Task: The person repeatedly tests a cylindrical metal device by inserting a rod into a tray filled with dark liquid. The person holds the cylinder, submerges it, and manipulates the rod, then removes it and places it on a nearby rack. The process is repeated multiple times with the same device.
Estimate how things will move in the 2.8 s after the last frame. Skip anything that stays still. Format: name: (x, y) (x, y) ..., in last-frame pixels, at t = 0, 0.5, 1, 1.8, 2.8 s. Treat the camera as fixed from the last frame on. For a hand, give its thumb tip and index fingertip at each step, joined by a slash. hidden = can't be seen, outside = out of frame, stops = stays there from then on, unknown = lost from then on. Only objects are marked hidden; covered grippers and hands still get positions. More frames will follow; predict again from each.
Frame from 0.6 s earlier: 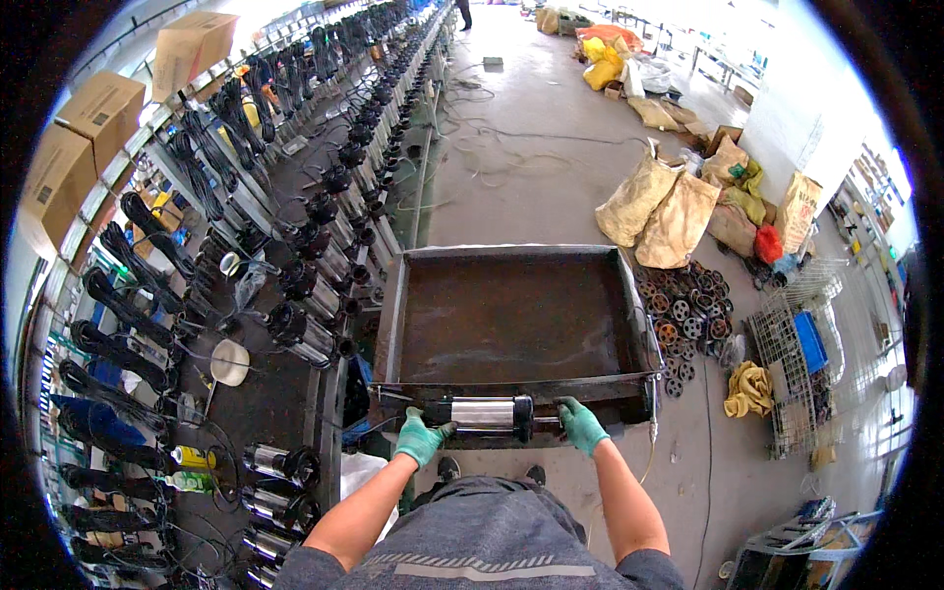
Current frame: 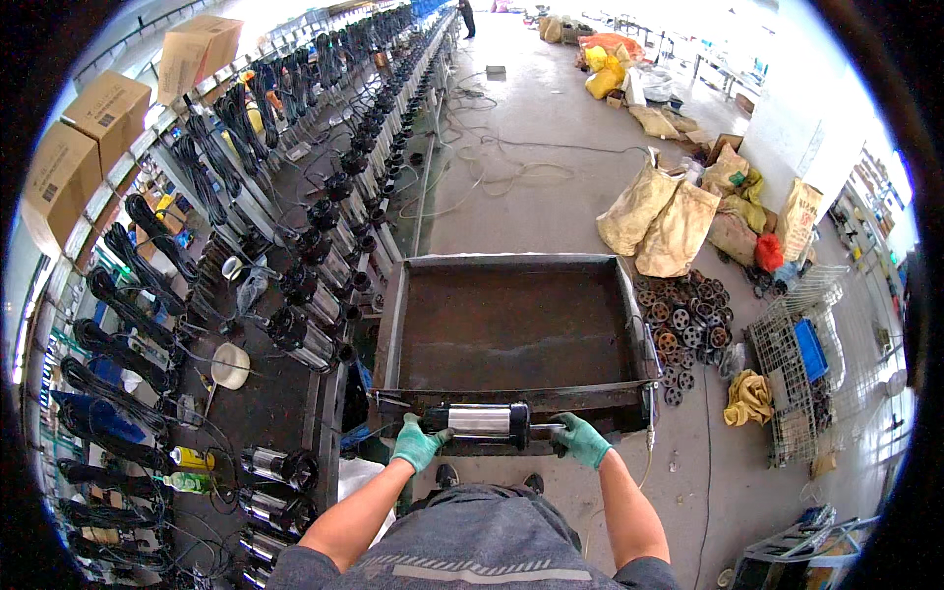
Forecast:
metal air nozzle with hose: (651, 426) (651, 426) (651, 426) (651, 426) (614, 450)
right hand: (550, 429)/(546, 424) (554, 432)/(554, 413) (553, 411)/(549, 419) (558, 422)/(562, 419) (596, 411)/(591, 414)

